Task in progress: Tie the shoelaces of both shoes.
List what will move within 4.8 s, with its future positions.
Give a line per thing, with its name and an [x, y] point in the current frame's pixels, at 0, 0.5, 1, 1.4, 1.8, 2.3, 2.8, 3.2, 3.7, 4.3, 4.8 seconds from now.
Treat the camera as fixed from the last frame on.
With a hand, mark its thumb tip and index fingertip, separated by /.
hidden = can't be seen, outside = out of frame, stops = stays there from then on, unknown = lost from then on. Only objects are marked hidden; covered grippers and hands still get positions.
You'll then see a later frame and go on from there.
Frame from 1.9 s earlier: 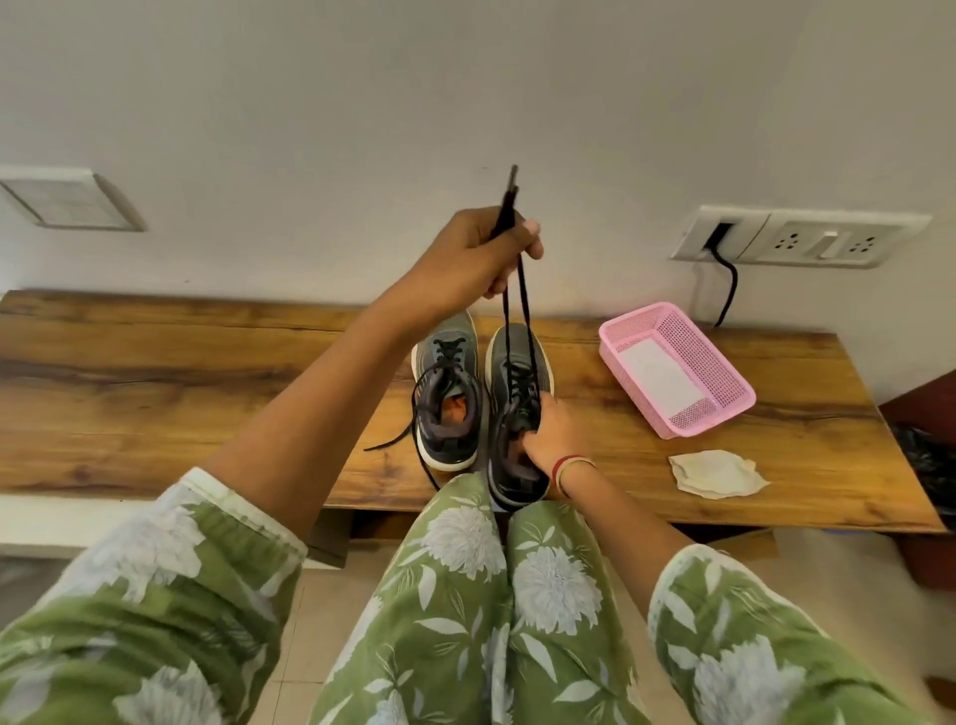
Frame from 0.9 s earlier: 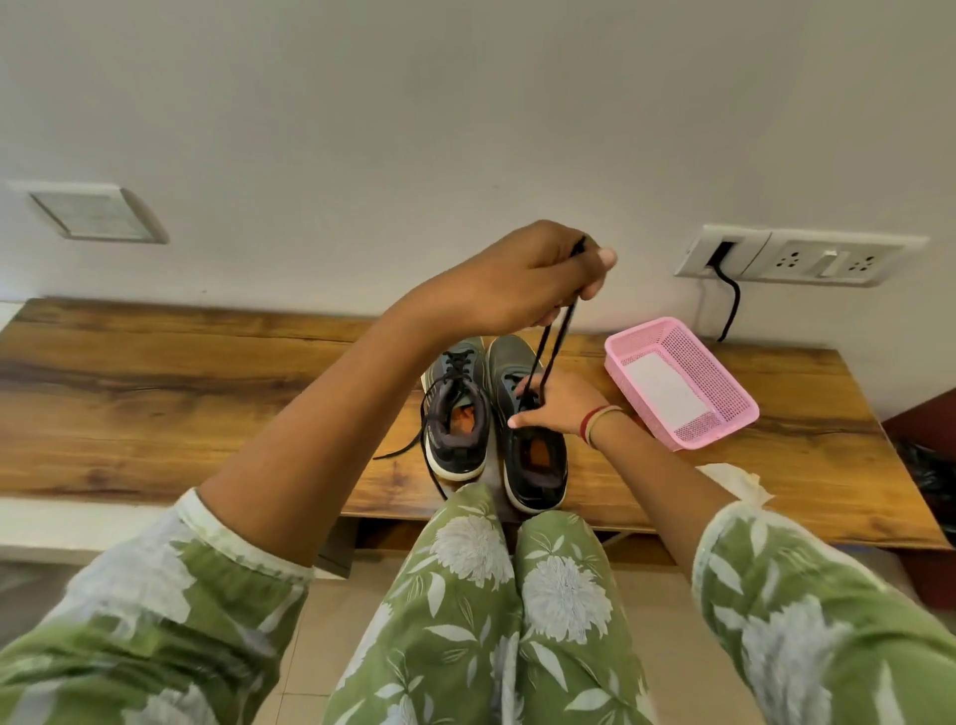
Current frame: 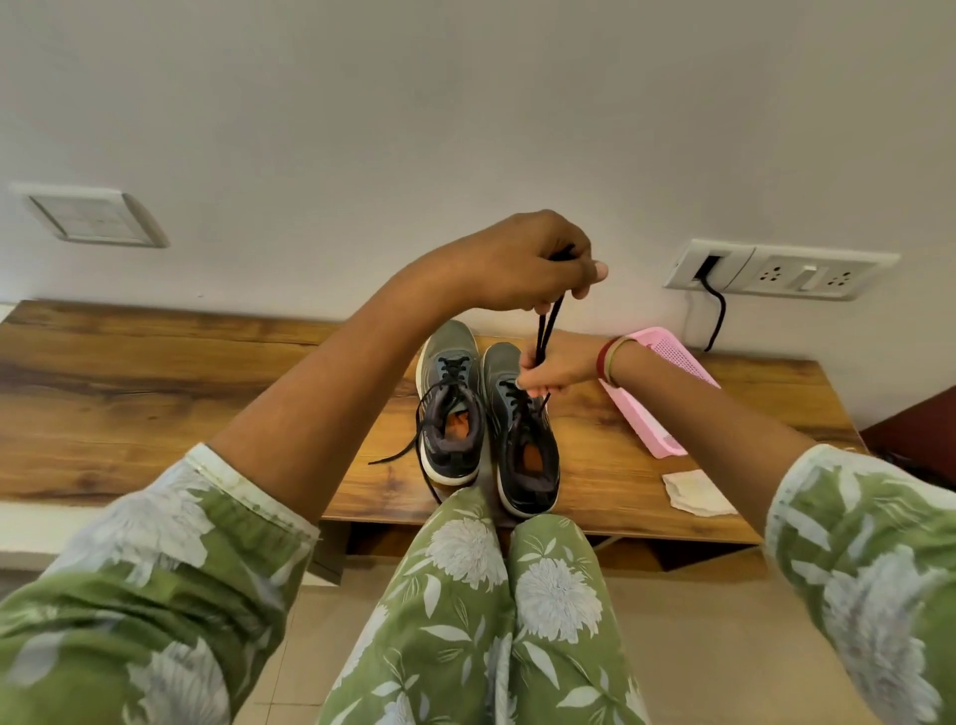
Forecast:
black shoelace: [547, 324] [579, 326] [575, 323] [555, 308] [553, 306] [557, 300] [561, 299] stops
left hand: [605, 259]/[578, 292] [550, 163]/[552, 139] [598, 316]/[591, 334] [577, 256]/[573, 292] [574, 243]/[566, 278] [556, 232]/[567, 228] [556, 197]/[564, 240] [546, 219]/[545, 238] [589, 227]/[570, 267] [593, 237]/[565, 279] [562, 228]/[558, 258]
right hand: [520, 384]/[534, 396] [547, 238]/[588, 274] [536, 231]/[587, 261] [584, 154]/[577, 146] [595, 221]/[615, 218] [595, 215]/[594, 215] [592, 214]/[593, 206] [591, 219]/[591, 209] [587, 222]/[582, 213] [603, 225]/[576, 238] [580, 249]/[572, 261]

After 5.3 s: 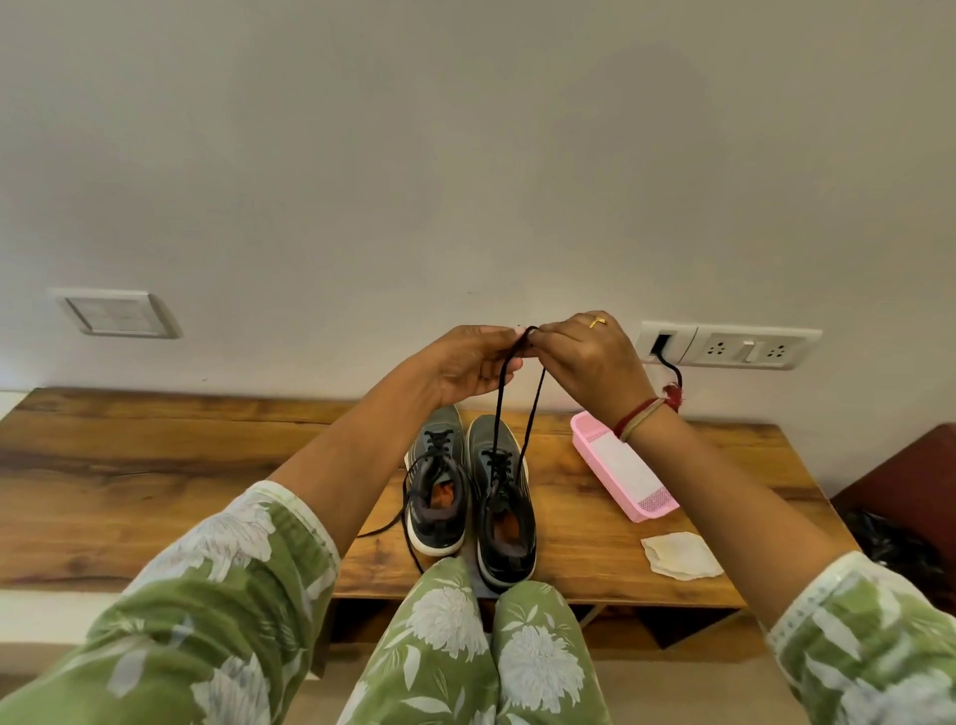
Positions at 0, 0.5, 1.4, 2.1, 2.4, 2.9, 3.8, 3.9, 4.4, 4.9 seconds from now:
black shoelace: [520, 386] [529, 385] [512, 413] [513, 423] [506, 455] [505, 481] [503, 479] [504, 477] [505, 468] [507, 467]
left hand: [522, 332]/[532, 338] [522, 325]/[529, 329] [516, 387]/[502, 379] [483, 426]/[488, 437] [430, 447]/[431, 458] [427, 460]/[419, 443] [479, 475]/[475, 477] [483, 467]/[479, 475] [489, 445]/[499, 458] [492, 473]/[498, 457]
right hand: [538, 340]/[534, 336] [534, 330]/[534, 324] [523, 407]/[524, 392] [562, 404]/[568, 411] [600, 423]/[605, 429] [580, 442]/[576, 450] [529, 477]/[527, 480] [527, 469]/[528, 476] [521, 455]/[515, 460] [516, 468]/[512, 452]

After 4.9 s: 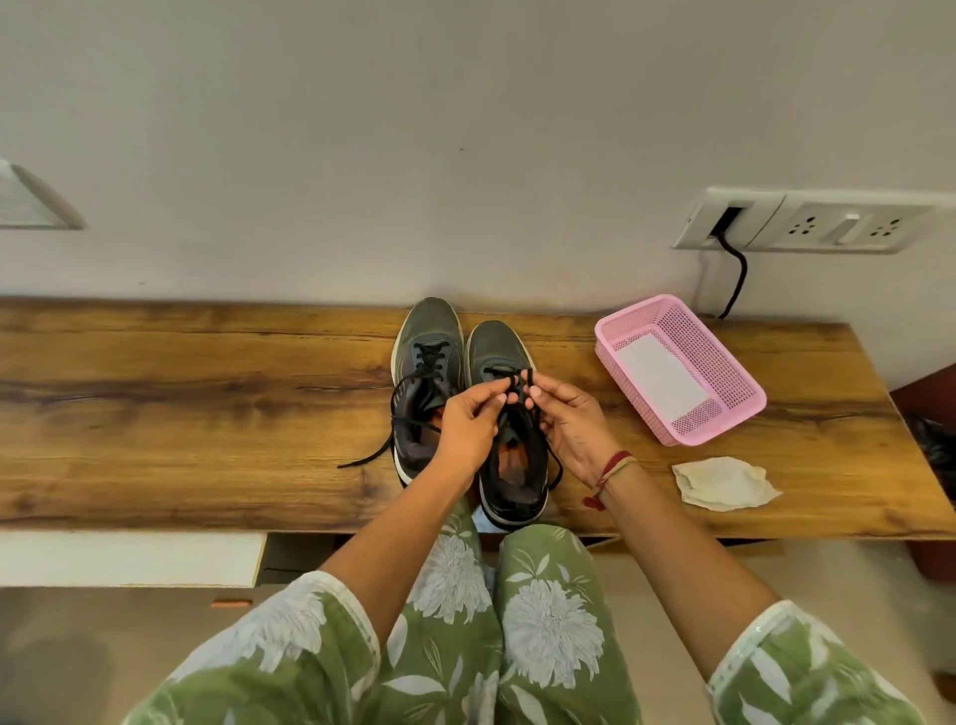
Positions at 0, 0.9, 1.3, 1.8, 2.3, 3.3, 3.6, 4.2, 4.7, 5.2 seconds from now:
black shoelace: [517, 390] [521, 391] [523, 390] [516, 394] [514, 390] [510, 405] [510, 406] [563, 383] stops
left hand: [498, 398]/[506, 377] [516, 396]/[514, 395] [521, 405]/[519, 399] [506, 397]/[495, 386] [500, 391]/[513, 382] [473, 394]/[469, 390] [479, 394]/[473, 391] [437, 381]/[423, 343] [502, 437]/[477, 374] [511, 439]/[488, 387]
right hand: [529, 393]/[524, 373] [519, 392]/[512, 385] [529, 372]/[519, 371] [524, 399]/[521, 393] [517, 390]/[526, 392] [543, 412]/[548, 416] [537, 422]/[533, 412] [595, 389]/[613, 381] [526, 447]/[546, 415] [545, 447]/[563, 423]

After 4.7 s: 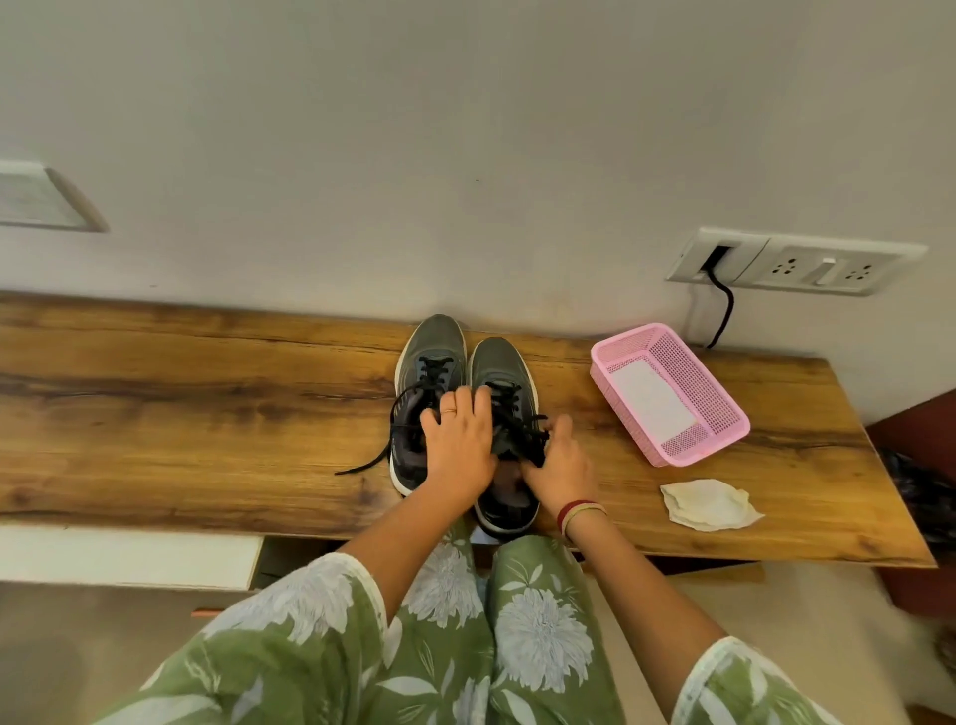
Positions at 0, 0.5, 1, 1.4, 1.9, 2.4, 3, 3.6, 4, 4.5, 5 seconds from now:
grey and black sneaker: [506, 435] [516, 433] [547, 425] [558, 420] stops
black shoelace: [424, 384] [424, 384] [424, 384] [424, 384] [382, 388] [399, 369] [408, 365] [416, 359] [411, 353] [406, 349] [421, 347]
left hand: [500, 452]/[479, 389] [507, 454]/[488, 402] [531, 440]/[532, 401] [518, 454]/[496, 413] [402, 434]/[390, 418] [417, 392]/[412, 379] [429, 394]/[428, 379] [427, 381]/[439, 377] [427, 373]/[427, 379] [426, 371]/[425, 374] [418, 371]/[417, 384]
right hand: [522, 462]/[542, 432] [540, 463]/[558, 441] [568, 450]/[583, 441] [567, 436]/[589, 419] [451, 407]/[454, 393] [435, 395]/[435, 386] [434, 404]/[428, 386] [425, 394]/[435, 392] [428, 390]/[423, 366] [431, 383]/[429, 360] [531, 328]/[527, 325]

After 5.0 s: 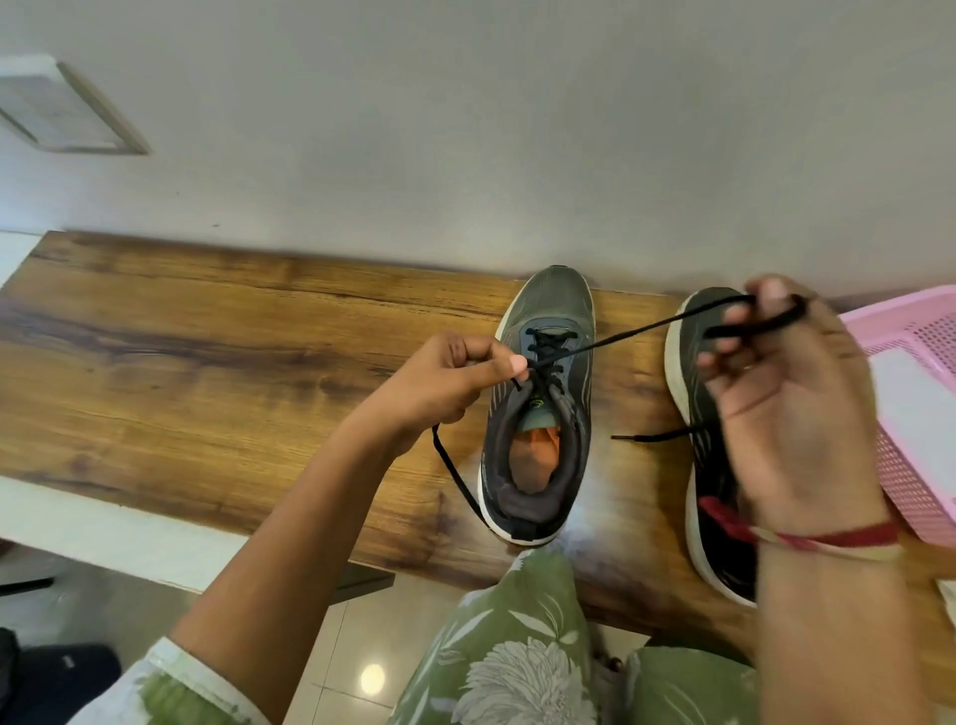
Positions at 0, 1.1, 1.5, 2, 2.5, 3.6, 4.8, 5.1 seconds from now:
grey and black sneaker: [538, 404] [538, 414] [546, 432] [537, 489] [531, 505] [572, 511] [518, 469] [518, 469]
black shoelace: [568, 354] [554, 366] [574, 328] [636, 101] [643, 181] [726, 308] [524, 145] [601, 148]
left hand: [530, 358]/[526, 377] [563, 394]/[583, 330] [521, 328]/[547, 253] outside unknown
right hand: [762, 294]/[758, 289] [559, 379]/[556, 285] [640, 258]/[619, 252] outside unknown

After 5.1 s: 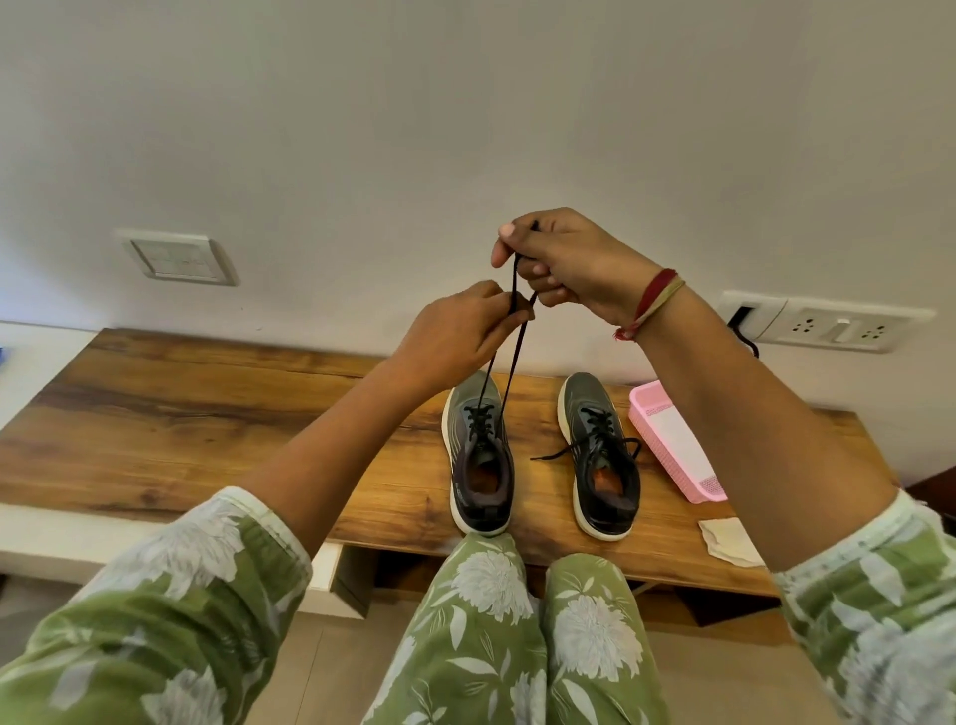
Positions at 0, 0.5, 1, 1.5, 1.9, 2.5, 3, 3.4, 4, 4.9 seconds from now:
black shoelace: [512, 326] [507, 328] [497, 322] [489, 337] [480, 339] [475, 360] [486, 365] [485, 373] [485, 428] [490, 420]
left hand: [523, 308]/[521, 308] [509, 341]/[519, 314] [492, 327]/[492, 311] [487, 337]/[479, 290] [477, 335]/[481, 318] [483, 354]/[484, 364] [496, 343]/[497, 353] [440, 366]/[439, 375] [421, 445]/[422, 436] [458, 435]/[456, 426]
right hand: [504, 223]/[495, 263] [494, 234]/[479, 271] [553, 257]/[543, 270] [530, 327]/[519, 336] [518, 320]/[507, 326] [510, 324]/[511, 322] [499, 372]/[500, 357] [561, 362]/[555, 357] [552, 406]/[550, 392] [541, 396]/[541, 392]

